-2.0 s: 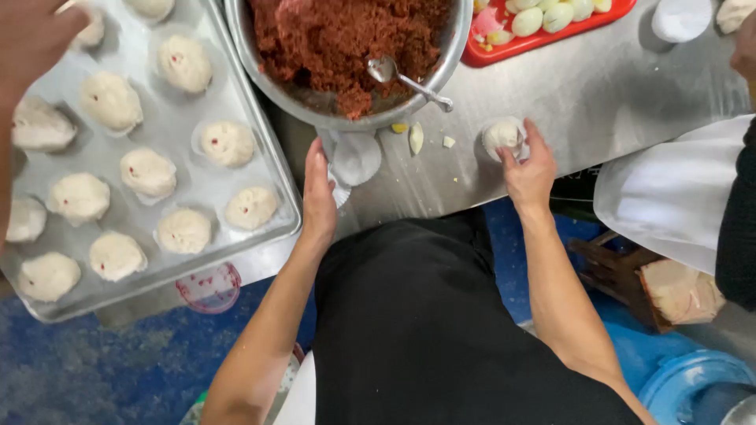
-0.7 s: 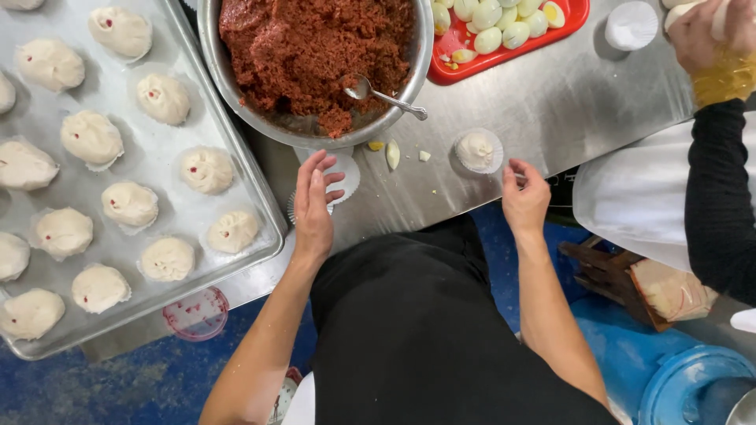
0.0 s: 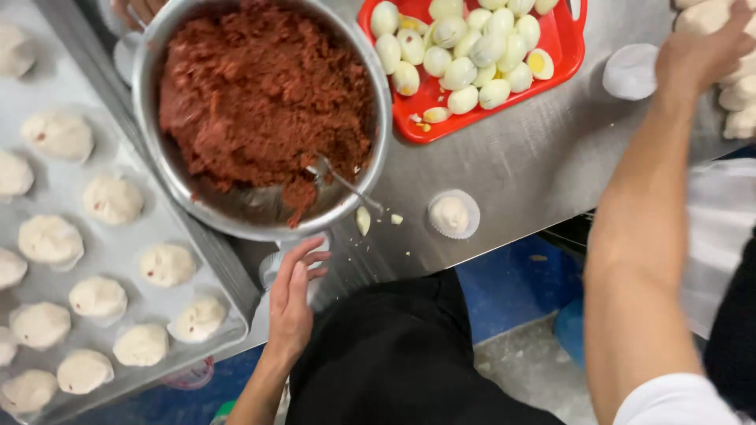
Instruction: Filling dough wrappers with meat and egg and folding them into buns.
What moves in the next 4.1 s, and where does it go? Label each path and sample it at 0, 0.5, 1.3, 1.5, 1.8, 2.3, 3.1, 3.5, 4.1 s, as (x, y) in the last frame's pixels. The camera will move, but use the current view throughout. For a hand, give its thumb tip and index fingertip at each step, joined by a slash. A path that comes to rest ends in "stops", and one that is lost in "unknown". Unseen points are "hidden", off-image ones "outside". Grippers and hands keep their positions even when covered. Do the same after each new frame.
dough wrapper folded into a bun: hidden hidden hidden hidden (682, 66) (506, 281) (335, 424) (239, 423) outside
small dough piece: hidden hidden hidden hidden hidden (432, 279) (480, 254) stops
left hand: (300, 263)/(317, 242) (383, 270)/(393, 253) (473, 275)/(474, 239) (467, 267)/(469, 233) (488, 254)/(486, 223) (419, 255)/(448, 254) (247, 357)/(297, 309) (191, 364)/(258, 332) outside/(190, 335)
right hand: (685, 38)/(736, 3) (710, 113)/(740, 97) outside outside (705, 85)/(709, 77) (505, 290)/(521, 261) outside/(328, 397) outside outside

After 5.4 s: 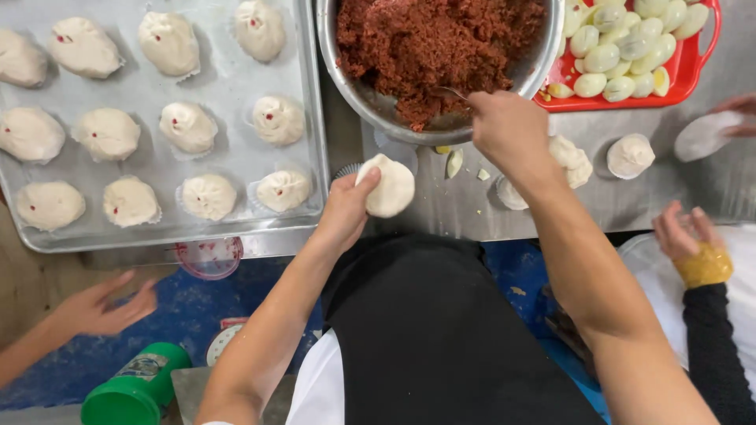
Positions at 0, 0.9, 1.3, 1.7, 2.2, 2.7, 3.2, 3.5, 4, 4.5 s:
dough wrapper folded into a bun: (386, 185) (404, 83) (370, 121) (375, 157) (380, 142) (384, 117) (346, 125) (353, 137) (402, 108) (398, 116)
metal spoon: (456, 94) (432, 99) (442, 92) (440, 97) (437, 113) (445, 101) (433, 95) (435, 112) (442, 115) (450, 120)
left hand: (379, 171)/(395, 174) (373, 74)/(402, 60) (350, 108)/(366, 98) (361, 150)/(373, 134) (362, 136)/(376, 119) (361, 107)/(379, 93) (331, 120)/(340, 105) (341, 128)/(351, 115) (399, 103)/(403, 89) (405, 112)/(401, 90)
right hand: (478, 110)/(474, 107) (474, 144)/(464, 116) (472, 113)/(459, 100) (466, 108)/(456, 101) (464, 136)/(453, 118) (472, 152)/(467, 130) (454, 116)/(446, 101) (457, 131)/(450, 124) (480, 174)/(478, 144) (473, 169)/(473, 142)

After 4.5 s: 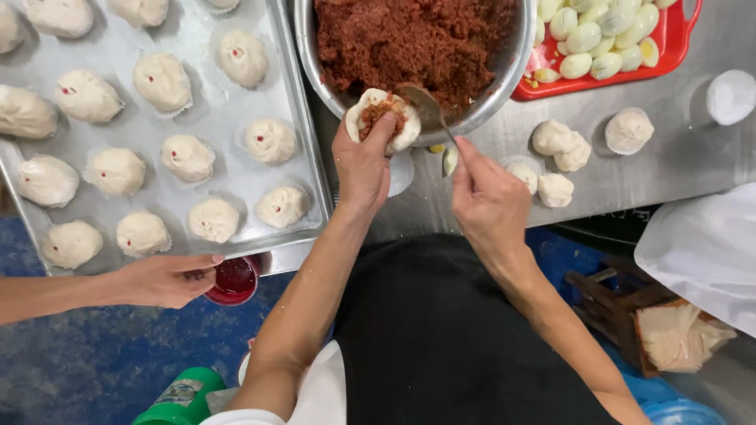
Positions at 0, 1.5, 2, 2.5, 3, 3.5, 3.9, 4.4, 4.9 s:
dough wrapper folded into a bun: (383, 120) (405, 138) (390, 153) (405, 173) (410, 163) (370, 163) (375, 167) (380, 163) (392, 159)
metal spoon: (435, 118) (473, 97) (466, 54) stops
boiled egg wedge: (449, 161) (449, 161) (449, 153) (441, 160) (416, 172) (369, 171) (378, 174) (384, 171) (400, 171)
small egg yolk piece: (436, 149) (436, 149) (436, 149) (436, 149) (436, 149) (436, 149) (432, 152) (377, 172) (388, 173)
left hand: (388, 115)/(382, 95) (402, 131)/(404, 114) (370, 143)/(384, 128) (400, 173)/(408, 156) (414, 166)/(416, 141) (369, 170)/(373, 141) (369, 165)/(377, 140) (377, 161)/(384, 137) (391, 168)/(385, 133)
right hand: (460, 164)/(456, 137) (493, 126)/(498, 99) (450, 156)/(461, 146) (436, 173)/(445, 158) (441, 178)/(431, 164) (452, 145)/(446, 137) (437, 154)/(437, 141) (424, 169)/(427, 153) (427, 170)/(427, 160)

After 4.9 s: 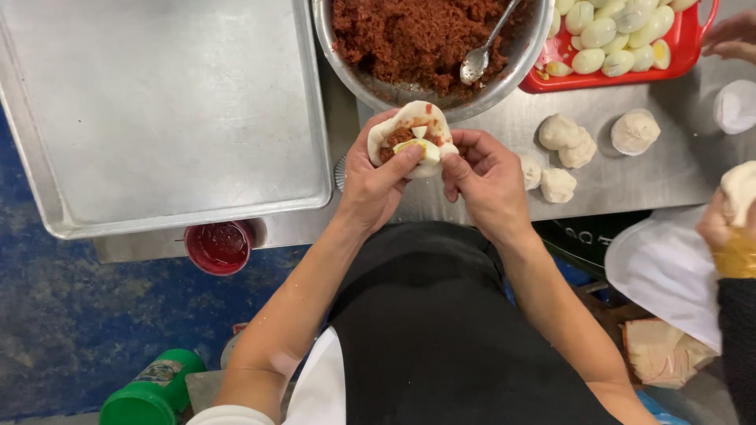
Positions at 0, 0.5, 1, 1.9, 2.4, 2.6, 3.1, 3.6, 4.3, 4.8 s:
dough wrapper folded into a bun: (411, 141) (423, 156) (423, 164) (425, 156) (430, 140) (439, 142) (425, 147) (427, 164) (430, 146) (425, 151)
small egg yolk piece: (413, 148) (429, 156) hidden hidden hidden hidden hidden hidden hidden hidden
left hand: (411, 148)/(407, 113) (428, 160)/(427, 125) (434, 164)/(444, 139) (420, 146)/(429, 121) (399, 139)/(420, 116) (411, 143)/(430, 121) (382, 157)/(421, 112) (394, 146)/(439, 136) (364, 113)/(430, 110) (385, 127)/(444, 113)
right hand: (446, 154)/(446, 145) (458, 165)/(462, 138) (449, 173)/(448, 161) (440, 167)/(445, 150) (441, 156)/(452, 134) (442, 162)/(452, 134) (447, 151)/(453, 137) (450, 171)/(455, 143) (455, 149)/(460, 137) (446, 156)/(447, 142)

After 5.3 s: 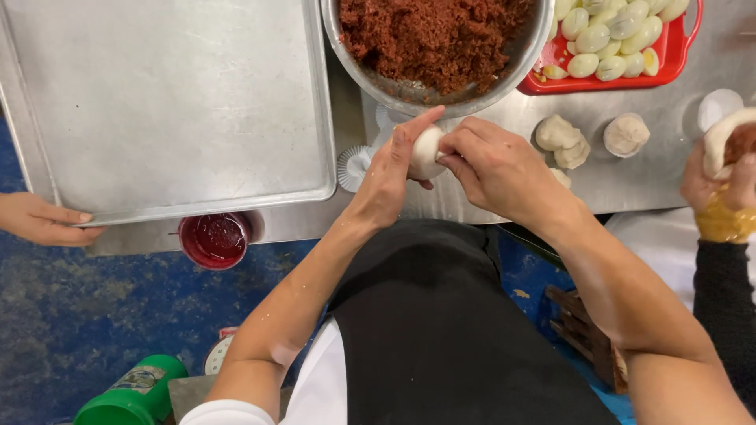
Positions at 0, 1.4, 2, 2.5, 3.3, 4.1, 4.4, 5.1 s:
dough wrapper folded into a bun: (426, 153) (385, 144) (422, 146) (285, 121) (257, 148) stops
white paper liner: hidden (375, 152) (416, 146) (264, 126) (242, 126) stops
left hand: (396, 131)/(441, 111) (304, 142)/(328, 124) (370, 138)/(400, 124) (190, 164)/(201, 129) (269, 138)/(291, 103) (271, 142)/(295, 112) (286, 141)/(314, 113) (266, 144)/(293, 116)
right hand: (443, 159)/(449, 150) (389, 156)/(381, 130) (436, 154)/(426, 131) (277, 152)/(283, 85) (403, 145)/(390, 131) (431, 122)/(429, 124) (442, 118)/(428, 94) (442, 171)/(423, 162)

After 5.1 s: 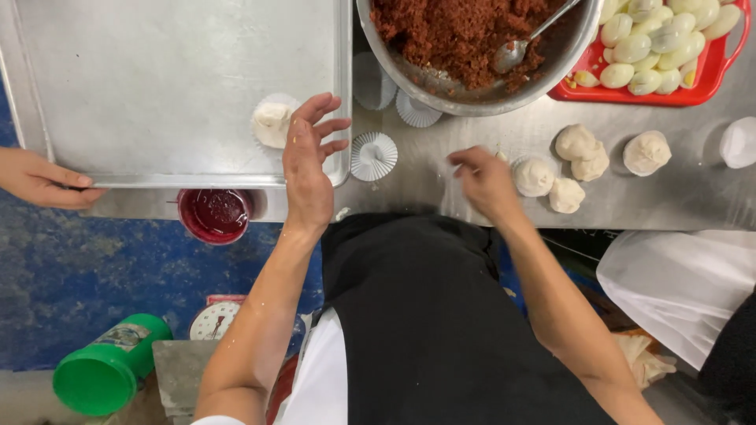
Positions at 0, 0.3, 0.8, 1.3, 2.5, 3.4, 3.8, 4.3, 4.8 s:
small bun in paper cup: (533, 176) (533, 176) (533, 176) (533, 176) (506, 180) (78, 143) stops
large pleated bun: (646, 152) (646, 152) (646, 152) (646, 152) (631, 106) (109, 118) (109, 118) (141, 150) (213, 91)
translucent paper liner: (639, 169) (639, 169) (639, 169) (639, 169) (606, 105) (347, 114) (235, 117) (168, 178) (187, 163)
left hand: (301, 123)/(329, 96) (330, 122)/(359, 96) (347, 123)/(379, 104) (371, 123)/(404, 108) (502, 198)/(497, 199) (158, 85)/(174, 38) (181, 97)/(199, 75) (123, 204)/(140, 178) (122, 175)/(159, 143)
right hand: (466, 172)/(447, 160) (472, 159)/(488, 116) (509, 191)/(511, 175) (617, 172)/(631, 165) (610, 119)/(641, 86) (318, 172)/(313, 124) (443, 165)/(442, 148) (182, 161)/(143, 126) (228, 99)/(234, 57)

